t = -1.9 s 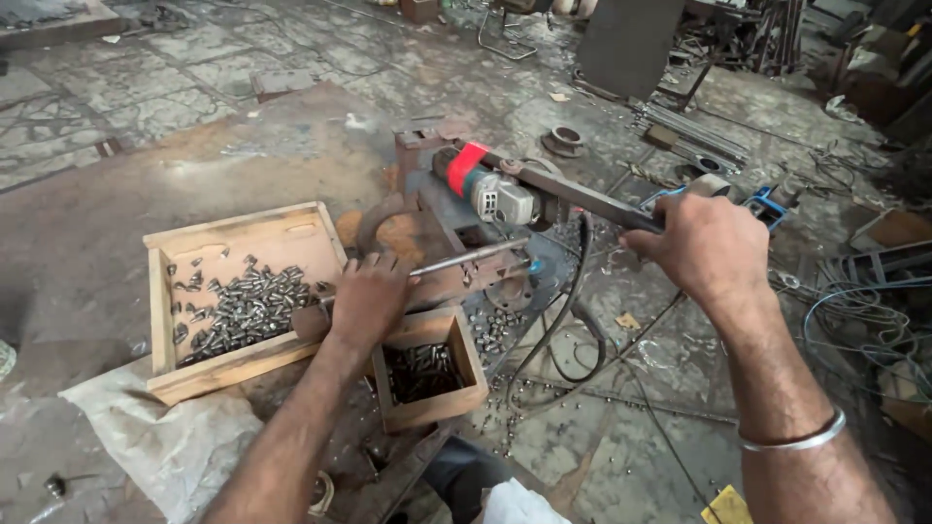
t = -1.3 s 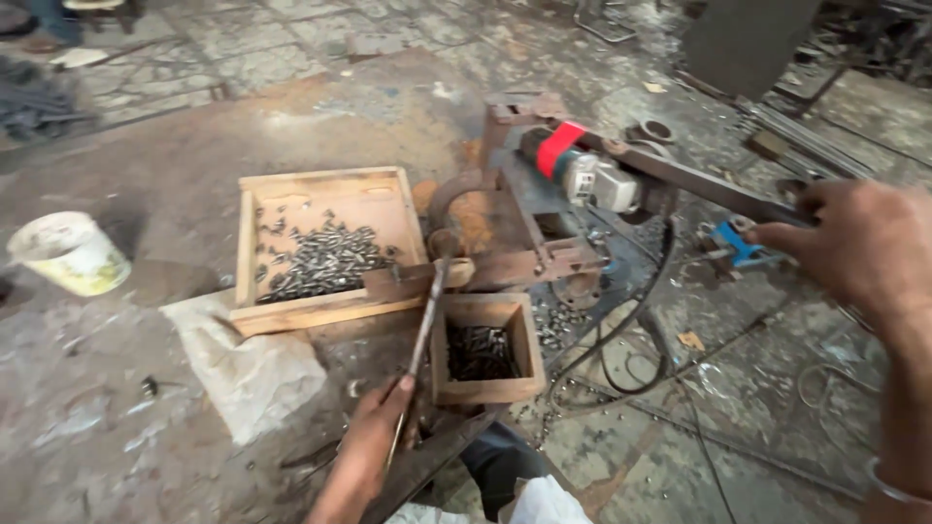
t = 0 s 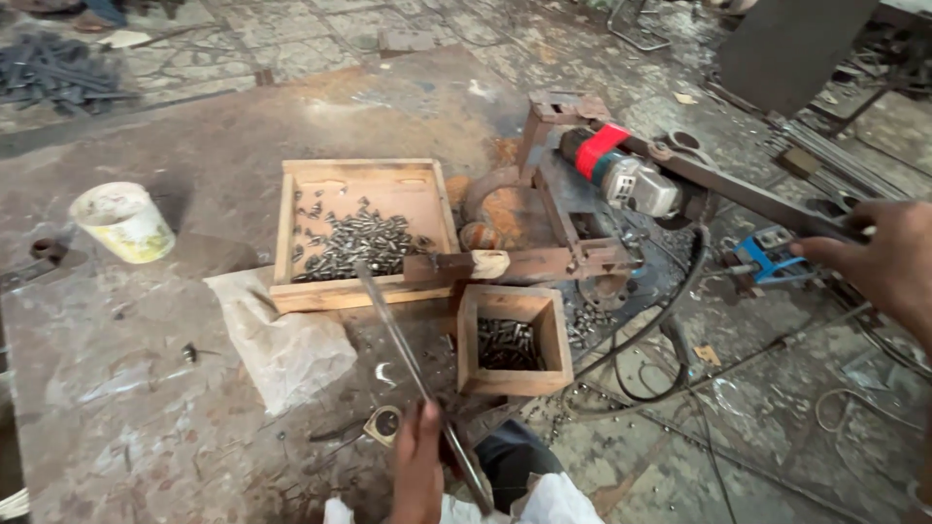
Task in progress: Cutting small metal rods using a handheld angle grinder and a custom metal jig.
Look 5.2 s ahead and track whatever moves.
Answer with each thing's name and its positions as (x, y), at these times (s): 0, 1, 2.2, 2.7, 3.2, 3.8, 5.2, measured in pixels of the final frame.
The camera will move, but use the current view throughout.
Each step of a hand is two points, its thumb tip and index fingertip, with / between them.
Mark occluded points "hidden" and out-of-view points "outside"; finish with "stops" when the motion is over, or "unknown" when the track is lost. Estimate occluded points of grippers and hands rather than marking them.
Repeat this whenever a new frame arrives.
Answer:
long steel tube: (425, 393) (606, 344) (438, 310) (459, 322) (466, 317) stops
left hand: (431, 401)/(448, 404) (601, 356)/(597, 375) (444, 347)/(437, 329) (454, 355)/(452, 342) (498, 334)/(496, 323) (502, 341)/(499, 344) (467, 203)/(460, 207)
right hand: (794, 252)/(847, 237) (797, 246)/(847, 232) (809, 255)/(868, 239) (798, 258)/(844, 241) (796, 255)/(843, 241) (791, 262)/(849, 237) (778, 266)/(828, 253)

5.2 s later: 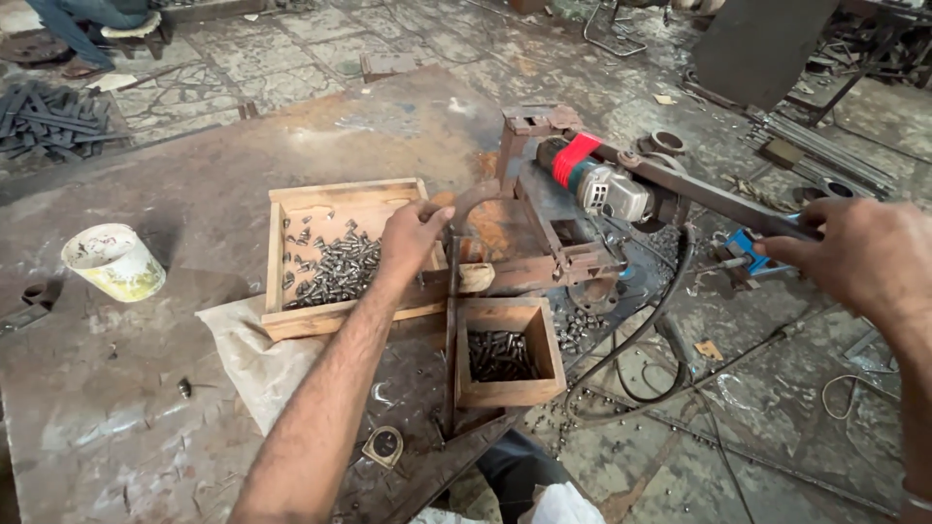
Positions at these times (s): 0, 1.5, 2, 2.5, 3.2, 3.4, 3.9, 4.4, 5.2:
long steel tube: (451, 329) (450, 332) (456, 320) (434, 319) (517, 266) (524, 257) stops
left hand: (450, 211)/(444, 216) (435, 359)/(431, 348) (452, 362)/(452, 352) (430, 351)/(429, 335) (502, 278)/(499, 267) (510, 272)/(501, 270) (509, 274)/(503, 265) (514, 276)/(501, 273) (515, 270)/(502, 264)

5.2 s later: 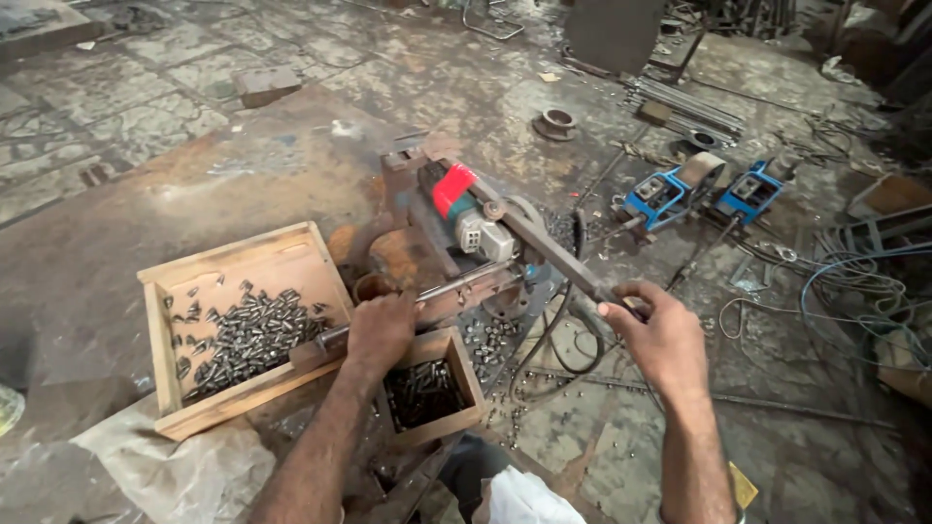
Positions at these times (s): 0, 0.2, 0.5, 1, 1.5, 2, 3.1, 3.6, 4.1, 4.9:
right hand: (603, 309)/(624, 292) (598, 308)/(615, 292) (591, 309)/(611, 295) (586, 314)/(607, 298) (584, 312)/(607, 303) (587, 316)/(612, 305) (586, 319)/(611, 311) (586, 318)/(612, 319) stops

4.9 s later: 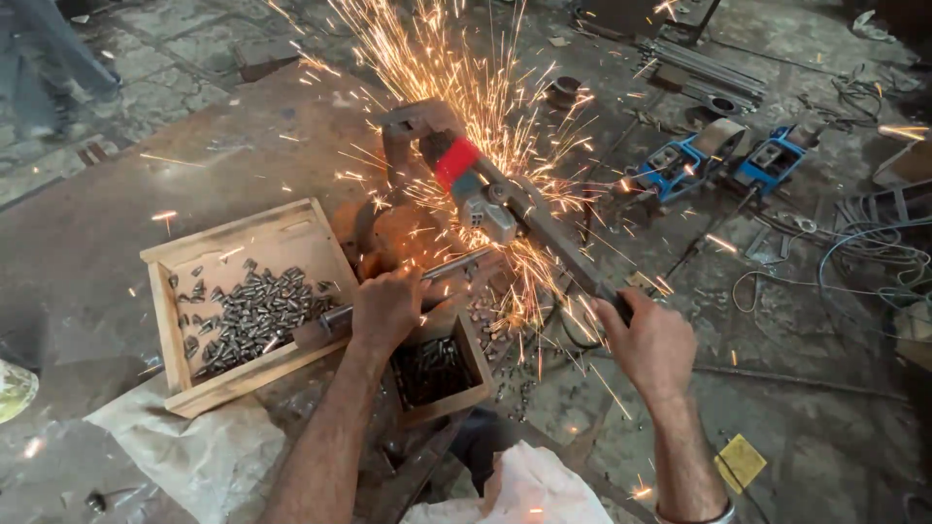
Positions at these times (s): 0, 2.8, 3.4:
angle grinder with red tape and lever handle: (488, 205) hidden (489, 174)
long steel tube: (415, 281) (378, 420) (489, 326)
left hand: (429, 282)/(415, 282) (369, 441)/(394, 452) (497, 320)/(503, 329)

